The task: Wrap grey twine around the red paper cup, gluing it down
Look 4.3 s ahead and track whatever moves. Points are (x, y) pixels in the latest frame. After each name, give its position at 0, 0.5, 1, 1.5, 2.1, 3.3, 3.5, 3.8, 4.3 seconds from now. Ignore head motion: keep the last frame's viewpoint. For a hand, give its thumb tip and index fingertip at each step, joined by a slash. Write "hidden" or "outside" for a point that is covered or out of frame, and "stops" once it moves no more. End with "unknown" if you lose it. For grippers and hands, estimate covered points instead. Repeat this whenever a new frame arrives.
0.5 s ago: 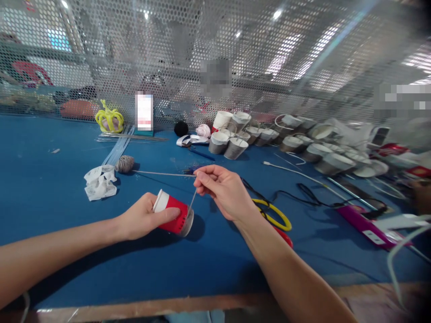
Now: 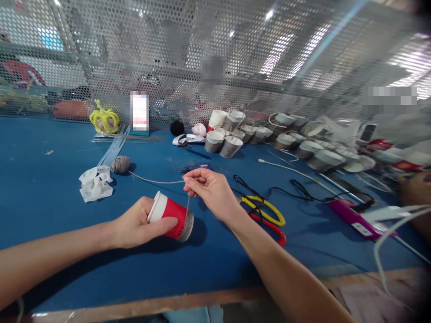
red paper cup: (172, 217) (170, 215) (168, 214) (170, 216) (169, 220) (167, 195) (164, 201) (165, 206) (163, 200)
blue hot glue gun: (198, 168) (198, 168) (198, 168) (198, 168) (198, 168) (198, 168) (198, 168) (198, 168) (206, 172)
ball of grey twine: (121, 165) (121, 165) (121, 165) (121, 165) (119, 166) (164, 140) stops
left hand: (176, 220)/(161, 234) (173, 222)/(159, 236) (170, 222)/(161, 234) (172, 223)/(160, 234) (173, 226)/(160, 241) (171, 201)/(177, 202) (169, 192)/(176, 195) (172, 199)/(171, 207) (171, 197)/(170, 205)
right hand: (183, 179)/(184, 179) (181, 183)/(181, 185) (175, 192)/(174, 195) (173, 196)/(172, 199) (130, 170)/(115, 161) (181, 205)/(178, 187) (179, 216)/(176, 189) (182, 199)/(161, 193) (209, 173)/(210, 170)

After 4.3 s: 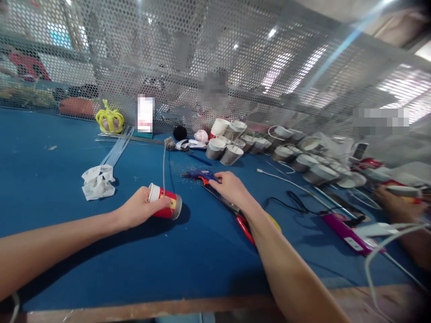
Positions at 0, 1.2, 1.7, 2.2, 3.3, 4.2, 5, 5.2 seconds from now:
red paper cup: (166, 203) (161, 195) stops
blue hot glue gun: (207, 178) (209, 193) (206, 198) (203, 203) (206, 194) stops
left hand: (174, 200)/(172, 208) (168, 190)/(168, 198) (168, 189)/(171, 197) (169, 190)/(172, 197) (168, 192)/(165, 202) (168, 195)/(165, 206) (168, 195)/(166, 204) (167, 194)/(166, 202)
right hand: (210, 178)/(211, 176) (200, 203)/(213, 211) (200, 208)/(214, 215) (201, 212)/(213, 219) (201, 204)/(212, 212) (201, 201)/(216, 212) (200, 203)/(215, 211) (202, 205)/(215, 213)

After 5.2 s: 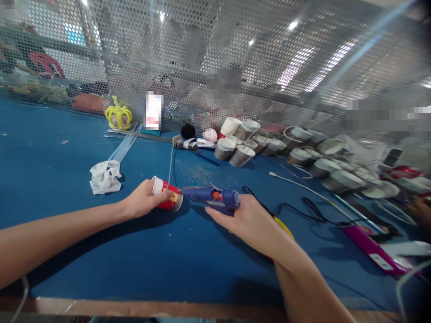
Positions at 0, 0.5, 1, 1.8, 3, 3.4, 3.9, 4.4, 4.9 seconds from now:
red paper cup: (168, 195) (167, 195) (167, 195) (168, 196) (172, 202) (174, 207) (173, 204) (172, 207) (175, 211)
blue hot glue gun: (214, 196) (214, 204) (214, 204) (213, 192) (216, 172) (221, 179) stops
left hand: (173, 193)/(171, 202) (174, 191)/(179, 197) (174, 192)/(177, 201) (174, 196)/(171, 205) (176, 211)/(172, 220) (177, 219)/(165, 229) (180, 200)/(175, 210) (181, 202)/(174, 213) (181, 212)/(177, 223)
right hand: (208, 207)/(222, 216) (209, 214)/(226, 224) (209, 215)/(226, 224) (207, 201)/(226, 219) (217, 174)/(225, 185) (175, 182)/(170, 195) (202, 167)/(202, 179) (203, 168)/(204, 179) (195, 171)/(198, 183)

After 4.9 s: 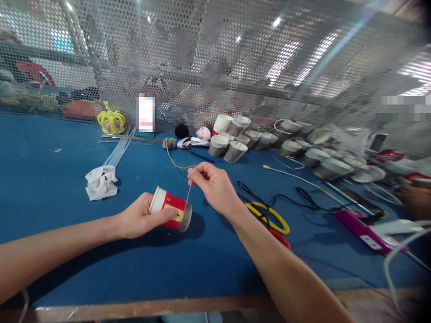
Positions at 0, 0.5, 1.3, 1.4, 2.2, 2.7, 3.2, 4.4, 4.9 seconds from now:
red paper cup: (171, 210) (171, 211) (169, 208) (169, 208) (159, 190) (159, 190) (159, 191) (159, 190) (164, 185)
left hand: (177, 211)/(175, 222) (174, 216)/(169, 226) (173, 214)/(166, 227) (173, 213)/(167, 226) (163, 173)/(167, 181) (163, 175)/(166, 182) (164, 177)/(170, 183) (164, 177)/(168, 184) (168, 181)/(176, 185)
right hand: (189, 170)/(192, 181) (182, 176)/(186, 187) (179, 183)/(185, 194) (178, 184)/(185, 194) (183, 177)/(182, 181) (173, 193)/(175, 197) (175, 195)/(176, 199) (174, 196)/(177, 200) (177, 188)/(184, 192)

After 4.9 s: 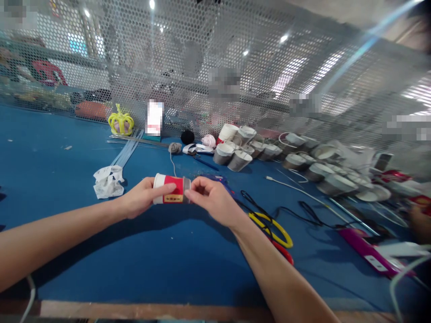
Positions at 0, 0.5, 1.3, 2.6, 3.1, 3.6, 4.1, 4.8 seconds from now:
red paper cup: (172, 189) (170, 196) (170, 200) (167, 199) (166, 194) stops
blue hot glue gun: (220, 181) (220, 181) (220, 181) (218, 170) (216, 192) (210, 197) (208, 200) (211, 194)
left hand: (176, 185)/(183, 190) (178, 191)/(177, 199) (178, 193)/(172, 203) (175, 189)/(174, 196) (173, 188)/(171, 195) (174, 188)/(176, 195) (174, 188)/(177, 194) (175, 191)/(171, 203)
right hand: (184, 193)/(191, 197) (190, 182)/(179, 187) (220, 158)/(214, 172) (215, 186)/(212, 178) (209, 204)/(211, 208) (205, 208)/(218, 221) stops

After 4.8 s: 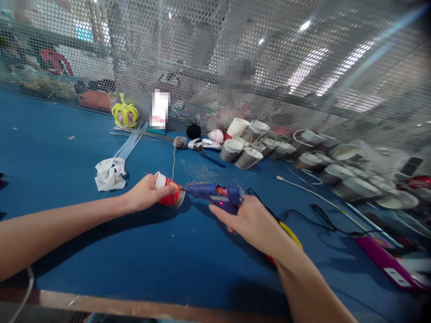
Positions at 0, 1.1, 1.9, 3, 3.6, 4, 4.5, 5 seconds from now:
left hand: (178, 187)/(174, 199) (178, 188)/(179, 197) (177, 190)/(164, 201) (177, 191)/(168, 203) (177, 191)/(169, 203) (178, 191)/(171, 203) (177, 192)/(167, 204) (177, 193)/(165, 204)

